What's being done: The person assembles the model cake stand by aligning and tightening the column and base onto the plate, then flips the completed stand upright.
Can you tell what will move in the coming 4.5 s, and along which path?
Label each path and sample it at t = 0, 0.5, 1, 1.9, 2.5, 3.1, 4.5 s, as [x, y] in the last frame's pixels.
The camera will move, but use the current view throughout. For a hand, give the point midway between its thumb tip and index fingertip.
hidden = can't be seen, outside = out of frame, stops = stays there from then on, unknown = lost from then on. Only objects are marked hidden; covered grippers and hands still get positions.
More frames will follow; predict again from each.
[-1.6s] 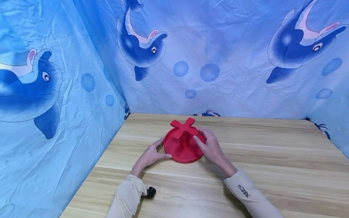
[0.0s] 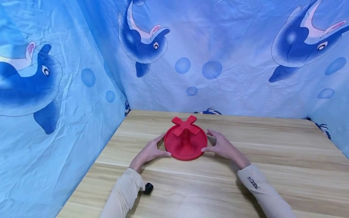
red round plate with column: [185, 142] [185, 142] [187, 144] [197, 128] [198, 136] [200, 135] [199, 133]
red cross-shaped base: [185, 125] [185, 125] [187, 125] [195, 110] hidden hidden [198, 153]
left hand: [165, 144] [166, 143] [167, 144] [174, 128] stops

